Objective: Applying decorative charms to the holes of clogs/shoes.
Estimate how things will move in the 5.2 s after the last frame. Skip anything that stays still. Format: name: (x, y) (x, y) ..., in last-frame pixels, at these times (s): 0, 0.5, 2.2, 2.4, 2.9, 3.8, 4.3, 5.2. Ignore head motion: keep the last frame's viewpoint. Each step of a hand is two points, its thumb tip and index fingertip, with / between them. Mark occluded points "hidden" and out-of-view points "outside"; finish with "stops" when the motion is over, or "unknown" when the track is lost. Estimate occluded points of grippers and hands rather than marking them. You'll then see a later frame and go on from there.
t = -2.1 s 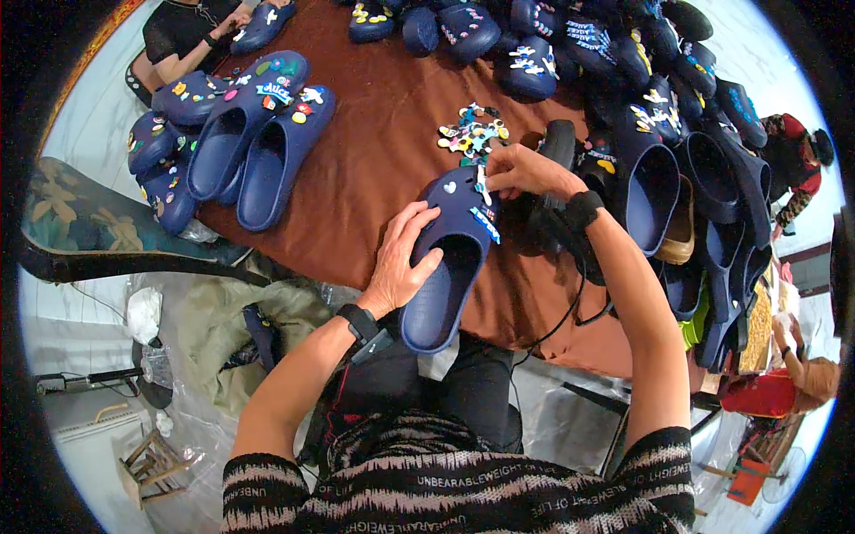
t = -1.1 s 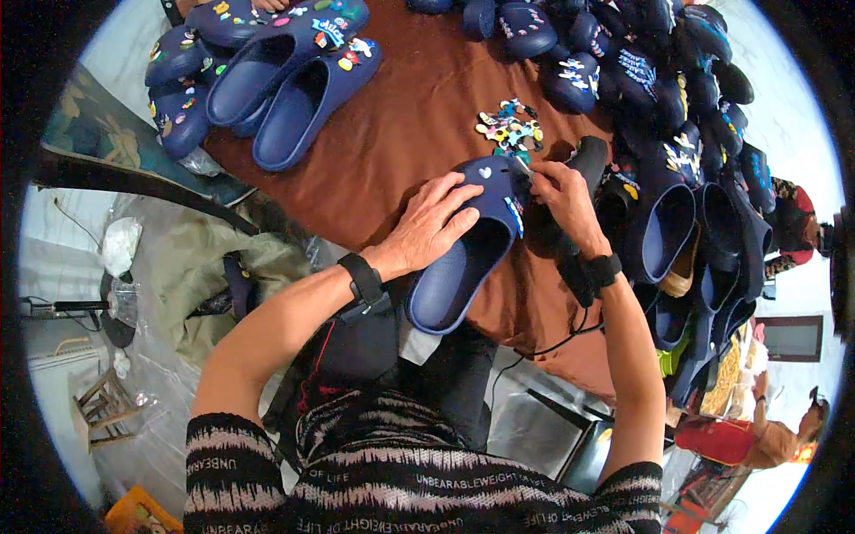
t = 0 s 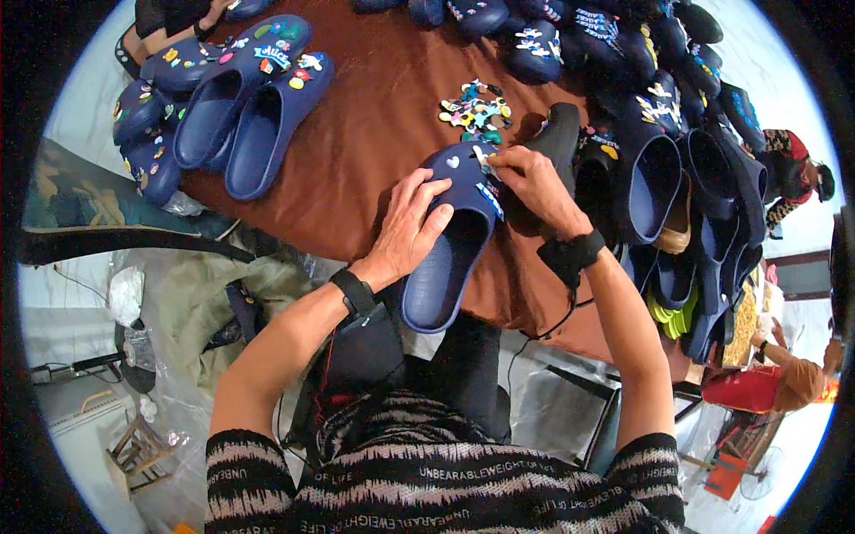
navy blue clog: (450, 234) (464, 242) (459, 250) stops
white rabbit charm: (482, 160) (497, 171) hidden hidden hidden hidden hidden hidden
left hand: (448, 210)/(445, 183) (458, 219)/(455, 190) (459, 229)/(436, 174) (461, 229)/(436, 175) (456, 226)/(432, 175) stops
right hand: (497, 168)/(491, 159) (496, 171)/(497, 161) (452, 179)/(454, 178) (450, 185)/(460, 183) (452, 194)/(451, 174) (444, 189)/(445, 176) (438, 183)/(438, 168) (456, 182)/(448, 174)

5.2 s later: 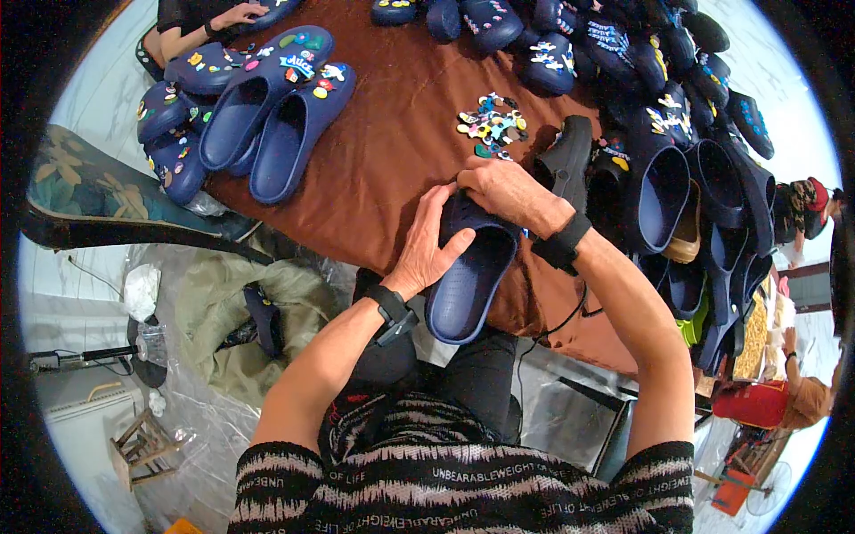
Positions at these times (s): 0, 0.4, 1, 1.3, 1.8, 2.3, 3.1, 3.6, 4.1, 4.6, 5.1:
small pink charm: hidden hidden hidden hidden hidden hidden (471, 181) (463, 215) (463, 224) hidden hidden
left hand: (473, 232)/(447, 184) (474, 234)/(449, 184) (473, 232)/(452, 184) (466, 232)/(450, 189) (476, 237)/(461, 194) unknown
right hand: (473, 192)/(465, 184) (474, 195)/(471, 195) (483, 201)/(467, 199) (516, 149)/(517, 145) (513, 137)/(497, 118) (495, 152)/(499, 140) (473, 180)/(472, 182) (463, 215)/(468, 210) (466, 223)/(475, 202) (464, 219)/(461, 206) (471, 257)/(473, 230)

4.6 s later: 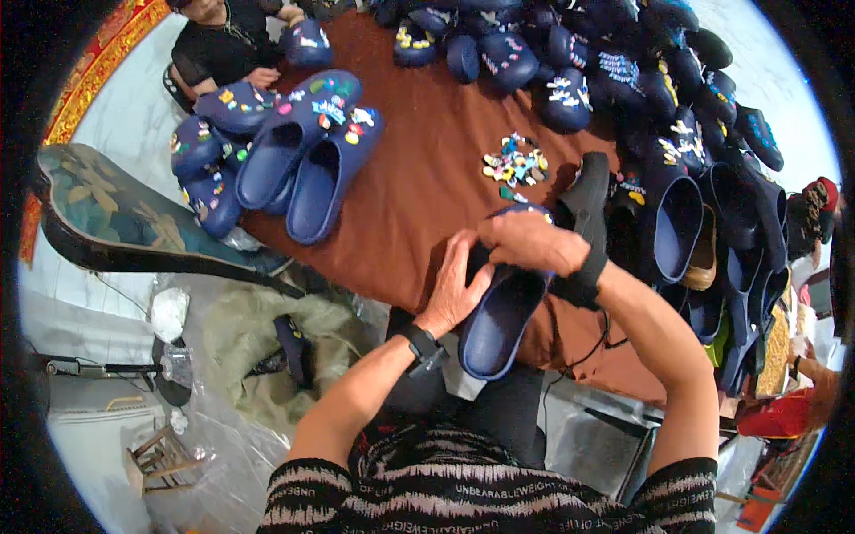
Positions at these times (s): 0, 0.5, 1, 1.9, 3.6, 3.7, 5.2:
small pink charm: hidden hidden hidden (488, 261) hidden hidden (505, 252)
left hand: (487, 266)/(475, 233) (489, 269)/(484, 234) (493, 307)/(482, 258) (492, 304)/(483, 258) (498, 294)/(487, 268) (501, 295)/(490, 268) (478, 263)/(466, 246)
right hand: (494, 260)/(491, 247) (501, 296)/(503, 270) (504, 272)/(497, 266) (499, 270)/(502, 260) (509, 247)/(512, 244) (510, 247)/(513, 243) (524, 273)/(511, 251)

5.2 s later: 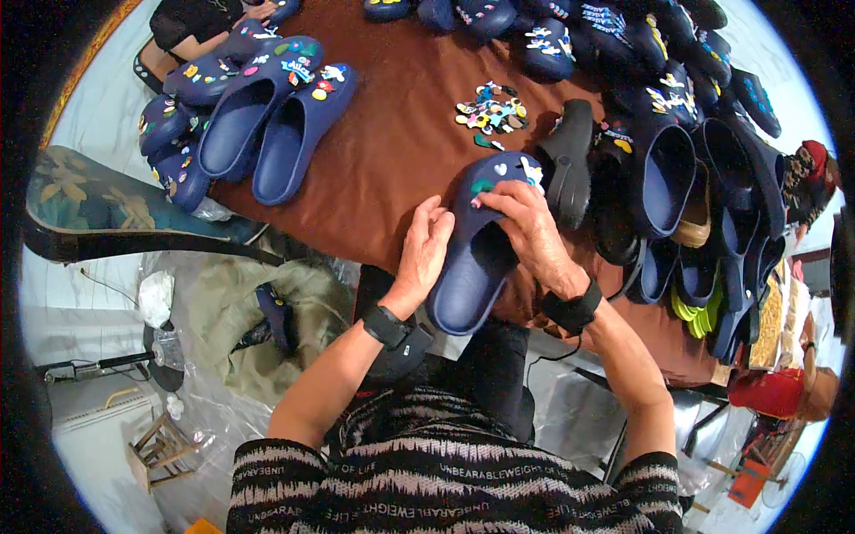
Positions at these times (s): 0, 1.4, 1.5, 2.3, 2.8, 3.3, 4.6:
navy blue clog: (481, 240) (495, 248) (496, 248) (511, 252) (513, 251) hidden (471, 245)
white rabbit charm: (532, 172) (532, 172) (532, 172) hidden hidden hidden (500, 168)
small pink charm: (477, 202) (509, 227) (507, 228) (543, 225) (546, 234) (534, 246) (401, 205)
left hand: (448, 214)/(437, 198) (498, 245)/(469, 190) (497, 245)/(468, 189) (508, 254)/(484, 203) (516, 249)/(496, 212) unknown
right hand: (499, 223)/(483, 199) (518, 248)/(521, 235) (513, 253)/(517, 236) (551, 232)/(546, 230) (554, 241)/(555, 235) (540, 266)/(543, 250) (512, 179)/(503, 164)

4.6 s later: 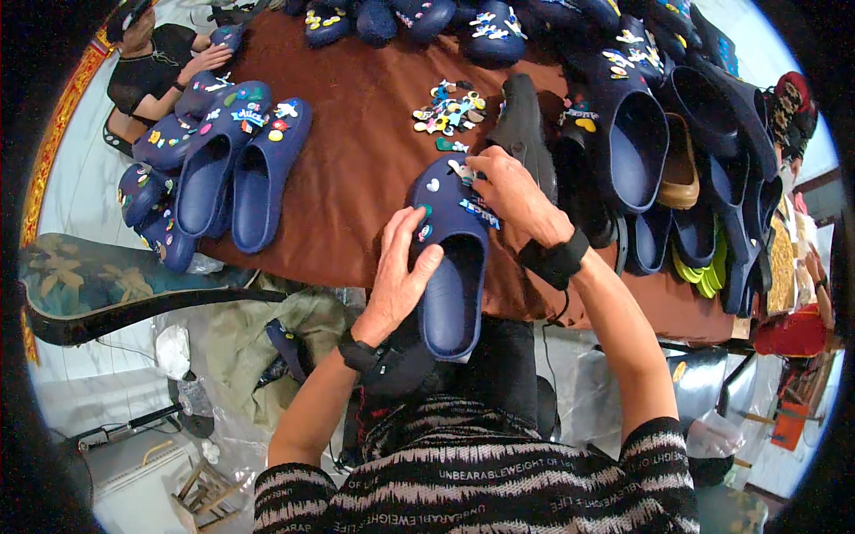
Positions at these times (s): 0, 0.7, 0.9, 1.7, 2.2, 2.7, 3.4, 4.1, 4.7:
navy blue clog: (450, 254) (408, 253) (397, 253) (402, 252) (402, 250) (402, 250) (307, 174) (314, 158) (317, 147)
black clog: (524, 143) (524, 143) (524, 143) (524, 143) (524, 143) (524, 143) (522, 136) (518, 128) (483, 236)
white rabbit charm: (462, 171) (431, 174) (422, 176) (420, 172) (352, 89) stops
left hand: (435, 250)/(418, 210) (382, 244)/(383, 211) (373, 249)/(377, 216) (378, 248)/(379, 216) (349, 212)/(358, 194) (360, 220)/(358, 194) (281, 174)/(274, 132) (312, 206)/(329, 164) (339, 193)/(339, 160)
right hand: (478, 178)/(467, 165) (449, 179)/(435, 168) (441, 180)/(433, 166) (435, 177)/(431, 170) (462, 175)/(455, 165) (468, 147)/(462, 139) (518, 149)/(507, 117) (548, 138)/(539, 95) (512, 250)/(516, 208)

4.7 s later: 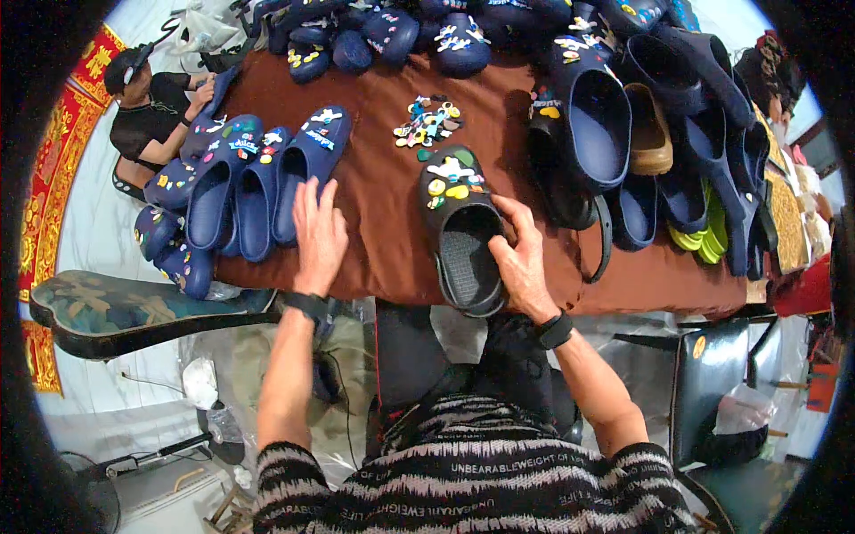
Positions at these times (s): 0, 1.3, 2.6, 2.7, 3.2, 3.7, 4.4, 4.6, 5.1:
black clog: (462, 230) (437, 237) (422, 235) stops
white cartoon charm: (450, 171) (450, 171) hidden hidden hidden hidden (433, 128) (442, 139) (443, 142)
left hand: (333, 211)/(329, 182) (415, 248)/(402, 204) (397, 240)/(394, 202) stops
right hand: (496, 241)/(494, 201) (450, 176)/(445, 160) (423, 175)/(418, 171) (405, 197)/(406, 189) (402, 205)/(403, 192) (407, 202)/(420, 192) (424, 137)/(435, 124) (430, 169)/(450, 158) (446, 168)/(452, 155)

